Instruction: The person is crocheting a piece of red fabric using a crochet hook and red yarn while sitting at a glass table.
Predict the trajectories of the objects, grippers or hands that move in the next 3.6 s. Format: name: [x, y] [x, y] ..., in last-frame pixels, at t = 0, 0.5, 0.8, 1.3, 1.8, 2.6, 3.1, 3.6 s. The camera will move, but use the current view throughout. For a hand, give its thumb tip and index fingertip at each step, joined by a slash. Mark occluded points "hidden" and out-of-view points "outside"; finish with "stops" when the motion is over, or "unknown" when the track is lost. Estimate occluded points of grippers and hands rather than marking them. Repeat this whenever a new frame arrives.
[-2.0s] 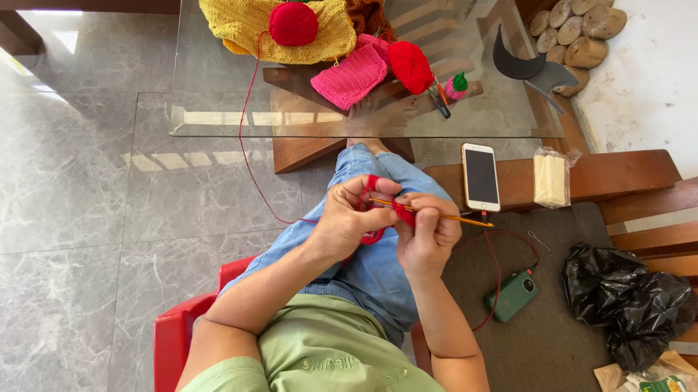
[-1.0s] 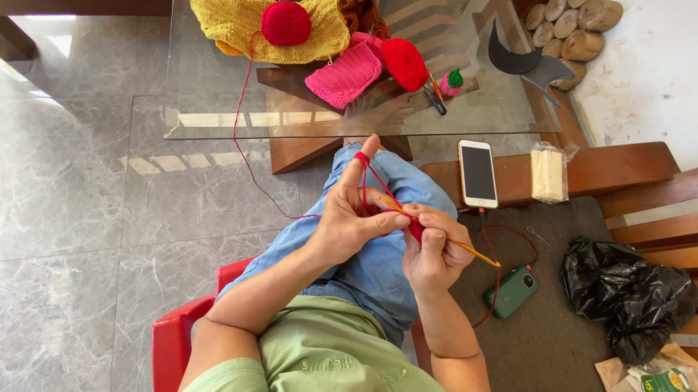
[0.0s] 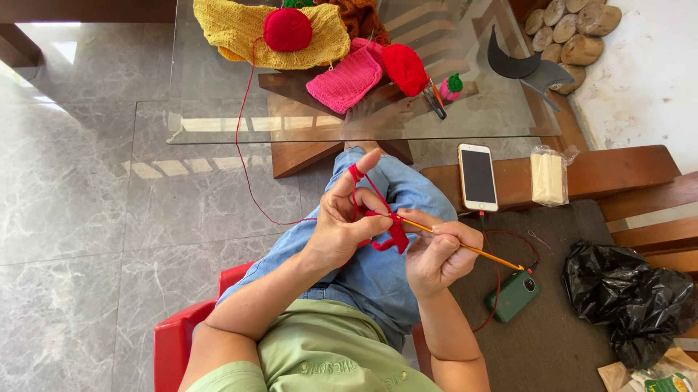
orange crochet hook: [458, 243] [455, 222] [460, 230] [462, 227] [456, 221] [425, 236] [439, 230] [455, 239]
red crocheted fabric piece: [396, 235] [392, 250] [397, 244] [401, 243] [404, 243] [396, 233] [393, 220] [377, 239]
left hand: [393, 224]/[374, 155] [386, 237]/[391, 171] [392, 229]/[386, 168] [395, 234]/[391, 173] [398, 231]/[394, 174] [404, 220]/[375, 152] [388, 212]/[367, 148] [377, 222]/[387, 174]
right hand: [461, 243]/[446, 234] [468, 225]/[449, 225] [470, 231]/[452, 229] [475, 230]/[456, 226] [468, 224]/[450, 222] [402, 221]/[404, 213] [429, 230]/[417, 216] [456, 240]/[433, 231]

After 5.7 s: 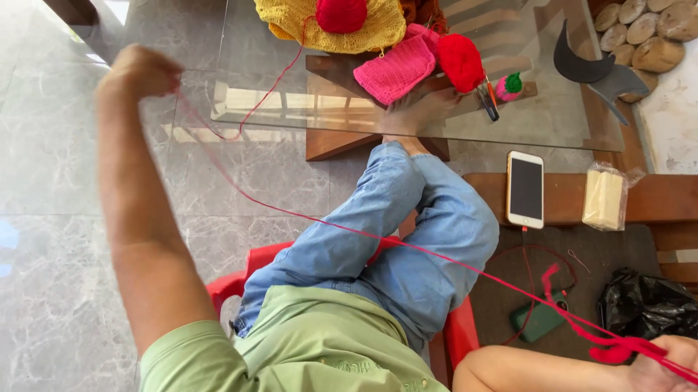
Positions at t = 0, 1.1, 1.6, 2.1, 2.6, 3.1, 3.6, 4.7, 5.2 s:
orange crochet hook: hidden [564, 294] [580, 287] [595, 306] [599, 297] [595, 300] [609, 299] [591, 300] [618, 327]
red crocheted fabric piece: hidden [501, 296] [512, 289] [526, 304] [537, 297] [540, 295] [544, 296] [550, 309] [601, 330]
round crimson yarn ball: [341, 12] [321, 5] [313, 26] [300, 53] [324, 13] stops
left hand: [162, 90]/[166, 80] outside unknown

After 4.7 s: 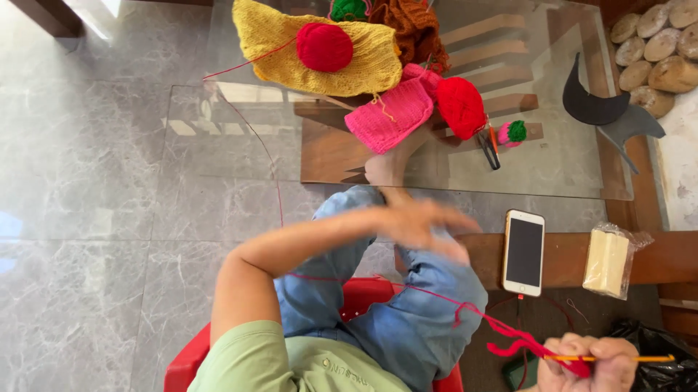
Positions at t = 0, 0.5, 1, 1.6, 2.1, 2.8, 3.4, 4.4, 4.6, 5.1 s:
orange crochet hook: [611, 358] outside outside [531, 366] outside outside outside outside outside outside
red crocheted fabric piece: [565, 362] outside outside [496, 371] outside outside outside outside outside outside
left hand: [452, 254]/[474, 233] [296, 237]/[322, 217] [95, 52]/[91, 30] [180, 214]/[190, 184] outside outside outside/[395, 373] outside/[449, 356] outside/[447, 350] outside/[432, 387]
right hand: [606, 359]/[594, 361] outside outside [540, 368]/[517, 360] outside outside outside outside outside outside

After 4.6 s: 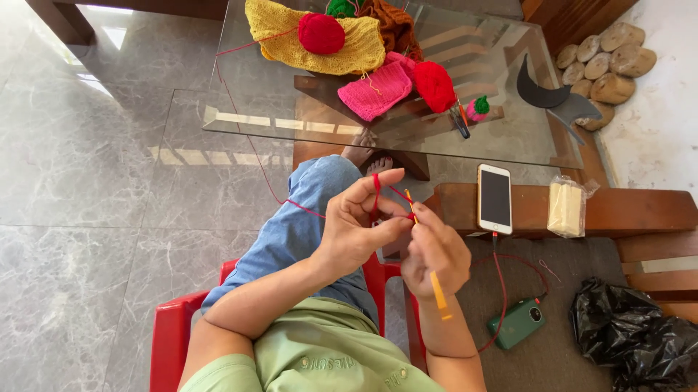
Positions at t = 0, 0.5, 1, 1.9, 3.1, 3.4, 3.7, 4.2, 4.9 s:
orange crochet hook: [428, 256] [447, 217] [444, 217] [444, 215] [422, 252] [423, 243] [439, 260] [444, 231] [443, 220]
red crocheted fabric piece: [411, 218] [408, 233] [407, 236] [404, 238] [401, 227] [406, 217] [414, 237] [402, 237] [424, 237]
left hand: [413, 229]/[402, 171] [392, 239]/[393, 198] [389, 240]/[396, 197] [376, 232]/[389, 203] [393, 212]/[390, 180] [407, 222]/[398, 173] [402, 225]/[400, 185] [391, 236]/[392, 204] [375, 205]/[364, 226]
right hand: [416, 246]/[416, 233] [455, 215]/[437, 215] [451, 212]/[435, 214] [440, 211]/[426, 215] [409, 250]/[410, 230] [420, 248]/[415, 229] [437, 264]/[432, 243] [452, 233]/[431, 228] [454, 215]/[434, 219]

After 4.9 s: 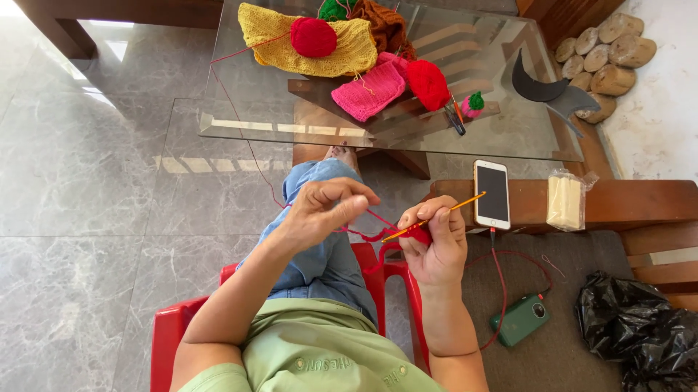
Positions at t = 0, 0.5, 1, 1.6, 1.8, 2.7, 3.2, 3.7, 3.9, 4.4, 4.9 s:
orange crochet hook: [434, 217] [430, 226] [408, 248] [447, 249] [450, 249] [443, 220] [426, 228] [423, 239] [409, 237] [422, 237] [439, 256]
red crocheted fabric piece: [416, 234] [407, 230] [391, 220] [397, 236] [395, 238] [399, 238] [393, 224] [397, 228] [385, 239] [390, 231] [387, 228]
left hand: [363, 203]/[354, 225] [393, 246]/[376, 151] [397, 226]/[367, 156] [385, 231]/[363, 158] [381, 228]/[366, 162] [383, 227]/[372, 171] [388, 228]/[366, 170] [391, 225]/[375, 167] [392, 225]/[372, 167] [389, 224]/[366, 157] [386, 222]/[373, 167]
right hand: [444, 211]/[425, 216] [440, 228]/[420, 222] [394, 240]/[395, 227] [451, 250]/[432, 239] [452, 249]/[435, 238] [460, 220]/[441, 219] [428, 225]/[415, 221] [416, 234]/[406, 221] [391, 230]/[392, 219] [416, 241]/[402, 223] [435, 258]/[423, 239]

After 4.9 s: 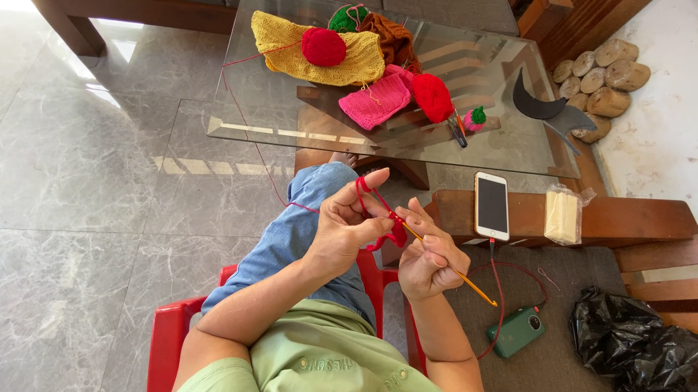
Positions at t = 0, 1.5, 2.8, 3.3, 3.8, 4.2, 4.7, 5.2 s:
orange crochet hook: [445, 260] [449, 233] [444, 213] [451, 221] [450, 235] [411, 236] [449, 250] [421, 232]
red crocheted fabric piece: [395, 232] [414, 231] [408, 228] [411, 230] [407, 231] [392, 217] [409, 233] [397, 229]
left hand: [394, 226]/[382, 172] [401, 234]/[391, 180] [385, 231]/[384, 185] [384, 226]/[384, 187] [381, 219]/[384, 199] [386, 215]/[377, 175] [384, 221]/[379, 180] [396, 232]/[391, 189]
right hand: [441, 262]/[430, 243] [450, 235]/[434, 226] [458, 212]/[441, 208] [457, 218]/[439, 217] [443, 231]/[426, 227] [399, 231]/[399, 218] [449, 246]/[435, 236] [413, 226]/[406, 220]

